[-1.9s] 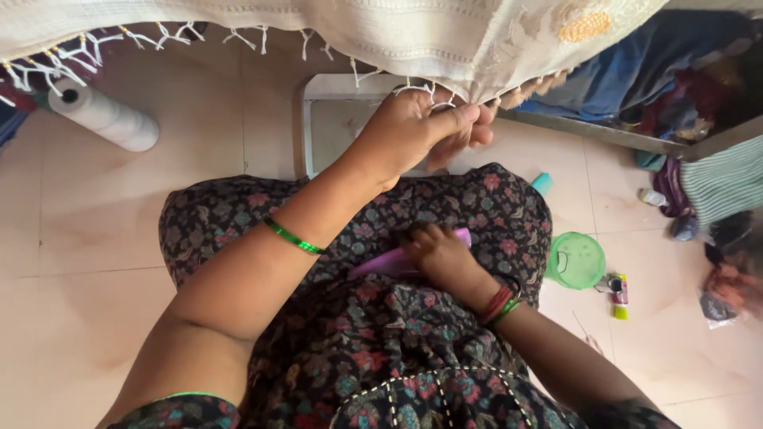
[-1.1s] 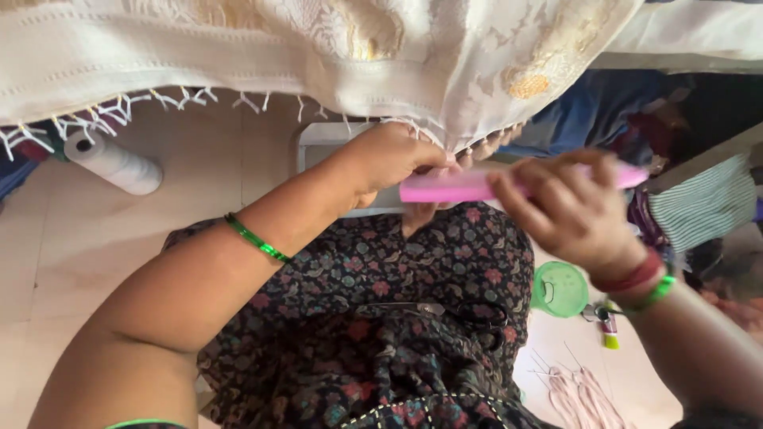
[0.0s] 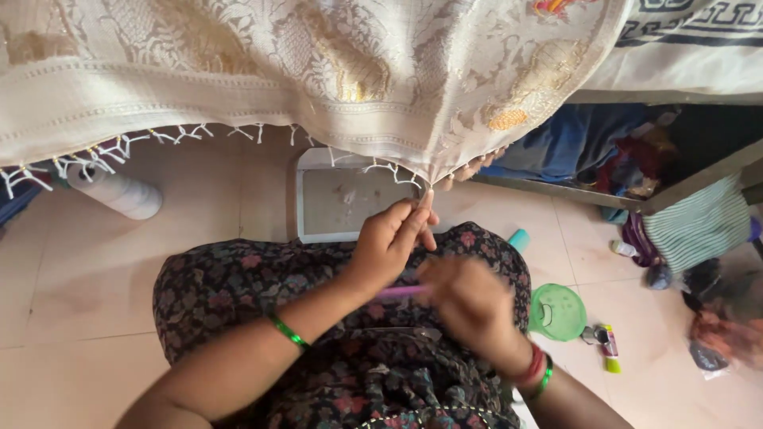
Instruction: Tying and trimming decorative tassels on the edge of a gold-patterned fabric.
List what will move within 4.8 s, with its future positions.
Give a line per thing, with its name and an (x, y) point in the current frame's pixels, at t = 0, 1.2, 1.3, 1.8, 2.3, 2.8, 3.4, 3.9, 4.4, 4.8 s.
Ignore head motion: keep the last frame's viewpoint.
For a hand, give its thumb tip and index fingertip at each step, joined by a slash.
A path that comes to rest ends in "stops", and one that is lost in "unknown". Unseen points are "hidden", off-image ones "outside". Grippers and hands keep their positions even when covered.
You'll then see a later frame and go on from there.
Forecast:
pink plastic comb: (423, 290) (391, 289) (391, 289) (375, 286) (526, 266) (547, 243) (464, 288) (348, 326) stops
beige thread tassel: (423, 209) (429, 235) (432, 231) (425, 209) (412, 194) (431, 230) (421, 205) (423, 217) (430, 236) (428, 213)
left hand: (427, 211)/(435, 223) (430, 207)/(426, 203) (439, 199)/(437, 210) (430, 188)/(441, 190) (422, 180)/(432, 177) (436, 204)/(452, 197) (423, 198)/(431, 202) (422, 223)/(415, 211) (437, 198)/(448, 203) (430, 219)/(427, 206)
right hand: (428, 283)/(428, 286) (446, 206)/(424, 217) (446, 214)/(426, 217) (392, 302)/(377, 273) (528, 280)/(540, 261) (517, 230)/(525, 234) (459, 301)/(445, 281) (439, 189)/(421, 202) (438, 223)/(427, 230) (440, 193)/(427, 203)

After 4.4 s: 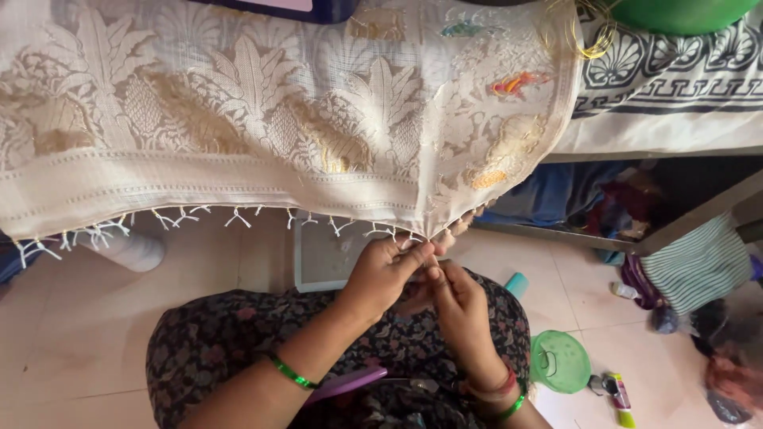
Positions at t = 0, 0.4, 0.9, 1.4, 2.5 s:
beige thread tassel: (424, 286) (421, 264) (426, 279) (416, 259) (411, 247)
left hand: (429, 250)/(440, 254) (423, 271)/(420, 258) (417, 251)/(428, 256) (421, 252)/(429, 255) (407, 235)/(418, 239)
right hand: (433, 272)/(423, 279) (433, 244)/(420, 253) (437, 269)/(430, 271) (573, 46)/(590, 35) (669, 292)/(654, 298)

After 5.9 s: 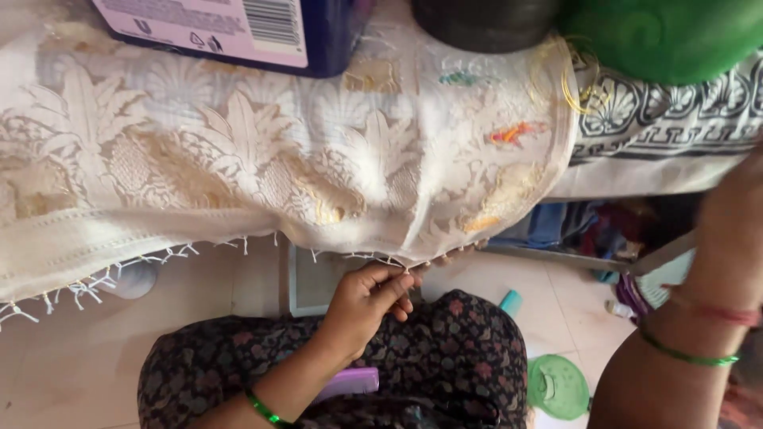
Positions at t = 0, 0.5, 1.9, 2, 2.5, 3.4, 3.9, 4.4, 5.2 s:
beige thread tassel: (405, 290) (405, 295) (401, 300) (402, 299) (405, 298) (407, 304) (401, 286) (392, 273) (390, 287)
gold thread strand: hidden (624, 143) (541, 98) (550, 109) (587, 146) (408, 314) (422, 321) (439, 321) (385, 315)
left hand: (407, 278)/(417, 281) (408, 287)/(420, 288) (404, 292)/(413, 293) (403, 292)/(413, 292) (408, 291)/(419, 292) (417, 282)/(429, 286) (403, 269)/(417, 273) (388, 256)/(404, 260) (392, 268)/(405, 271)
right hand: (710, 138)/(735, 144) (677, 138)/(689, 121) (547, 136)/(540, 129) (553, 145)/(543, 129) (588, 172)/(593, 160) (413, 335)/(416, 328) (447, 344)/(449, 337) (512, 365)/(511, 356) (383, 342)/(398, 297)

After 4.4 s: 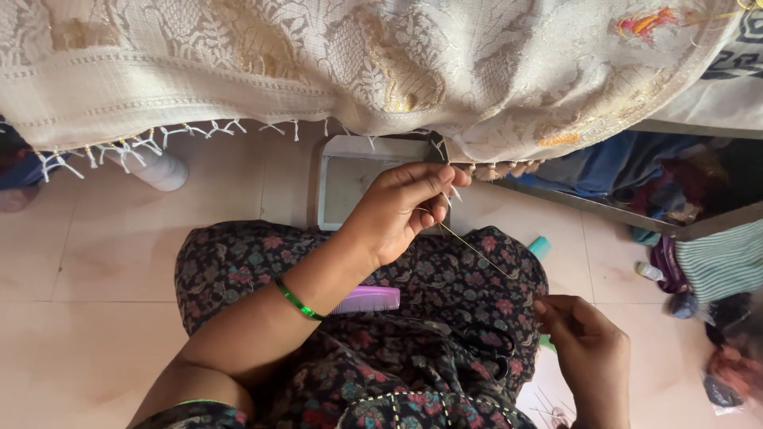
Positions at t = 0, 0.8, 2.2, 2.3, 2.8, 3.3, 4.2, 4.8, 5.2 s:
beige thread tassel: (444, 193) (439, 207) (433, 208) (433, 203) (424, 206) (426, 204) (431, 197) (411, 231) (431, 196)
gold thread strand: (479, 253) (429, 234) (438, 178) (462, 159) (439, 218) hidden hidden (458, 199) (455, 198)
left hand: (443, 173)/(458, 180) (445, 187)/(456, 194) (436, 202)/(432, 195) (437, 197)/(436, 196) (428, 196)/(432, 193) (423, 201)/(426, 193) (432, 202)/(434, 194) (436, 206)/(441, 203) (432, 202)/(434, 192)
right hand: (543, 308)/(544, 300) (424, 260)/(446, 217) (434, 140)/(430, 115) (482, 142)/(476, 122) (466, 244)/(450, 238) (420, 165)/(417, 152) (451, 172)/(436, 167) (480, 229)/(465, 211) (446, 166)/(434, 164)

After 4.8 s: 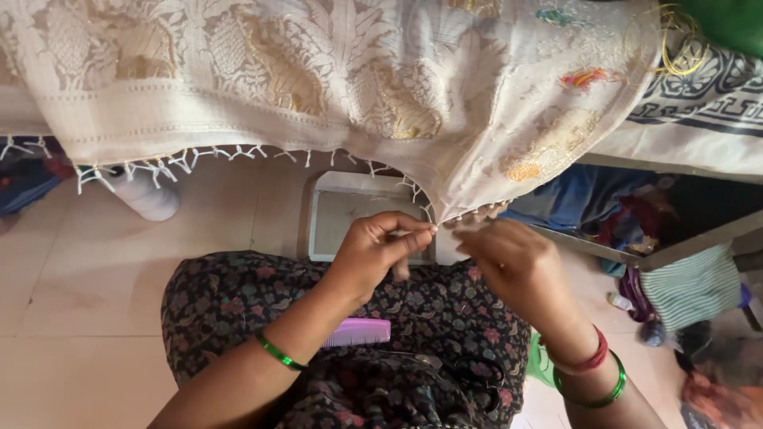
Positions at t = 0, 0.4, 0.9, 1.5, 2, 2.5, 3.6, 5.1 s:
beige thread tassel: (404, 260) (423, 227) (433, 237) (426, 243) (429, 228) (431, 234) (429, 227) (445, 237)
gold thread strand: (447, 230) (443, 229) (439, 228) (435, 227) (431, 220) (437, 232) (430, 214) (447, 244)
left hand: (426, 236)/(431, 234) (424, 233)/(426, 223) (428, 234)/(430, 230) (428, 232)/(420, 234) (428, 232)/(422, 230) (433, 240)/(435, 234) (420, 226)/(421, 216) (453, 266)/(458, 251)
right hand: (468, 257)/(454, 240) (436, 200)/(426, 199) (449, 229)/(447, 225) (439, 228)/(437, 230) (439, 225)/(438, 223) (463, 246)/(453, 236) (442, 228)/(441, 213) (457, 249)/(454, 246)

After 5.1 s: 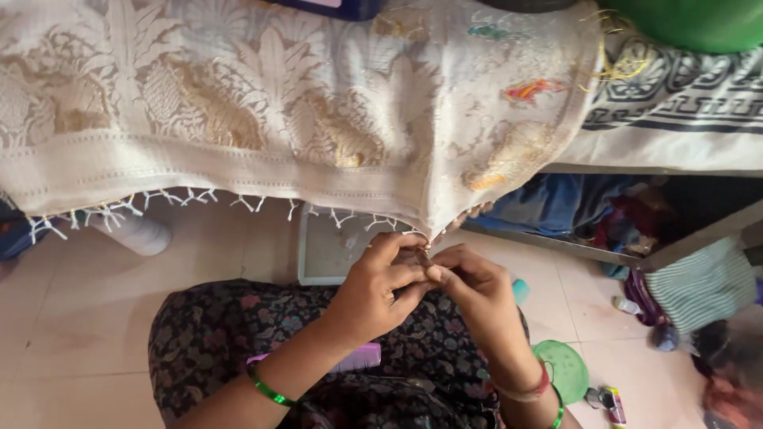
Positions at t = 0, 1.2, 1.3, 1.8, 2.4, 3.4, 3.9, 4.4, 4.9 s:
beige thread tassel: (423, 257) (404, 264) (404, 264) (417, 254) hidden (422, 253) (421, 271) (418, 253) (413, 251)
gold thread strand: (426, 265) (411, 244) (417, 245) (422, 255) (400, 270) (435, 264) (425, 256) (419, 270) (404, 300)
left hand: (431, 288)/(434, 272) (394, 241)/(387, 246) (392, 246)/(385, 250) (421, 257)/(424, 250) (403, 245)/(396, 244) (427, 267)/(420, 264) (404, 238)/(398, 243) (410, 271)/(409, 268) (412, 275)/(409, 275)
right hand: (438, 269)/(435, 265) (449, 255)/(427, 244) (453, 251)/(434, 238) (440, 255)/(435, 245) (422, 248)/(405, 233) (446, 267)/(443, 253) (451, 258)/(458, 261) (429, 283)/(427, 281) (448, 407)/(443, 394)

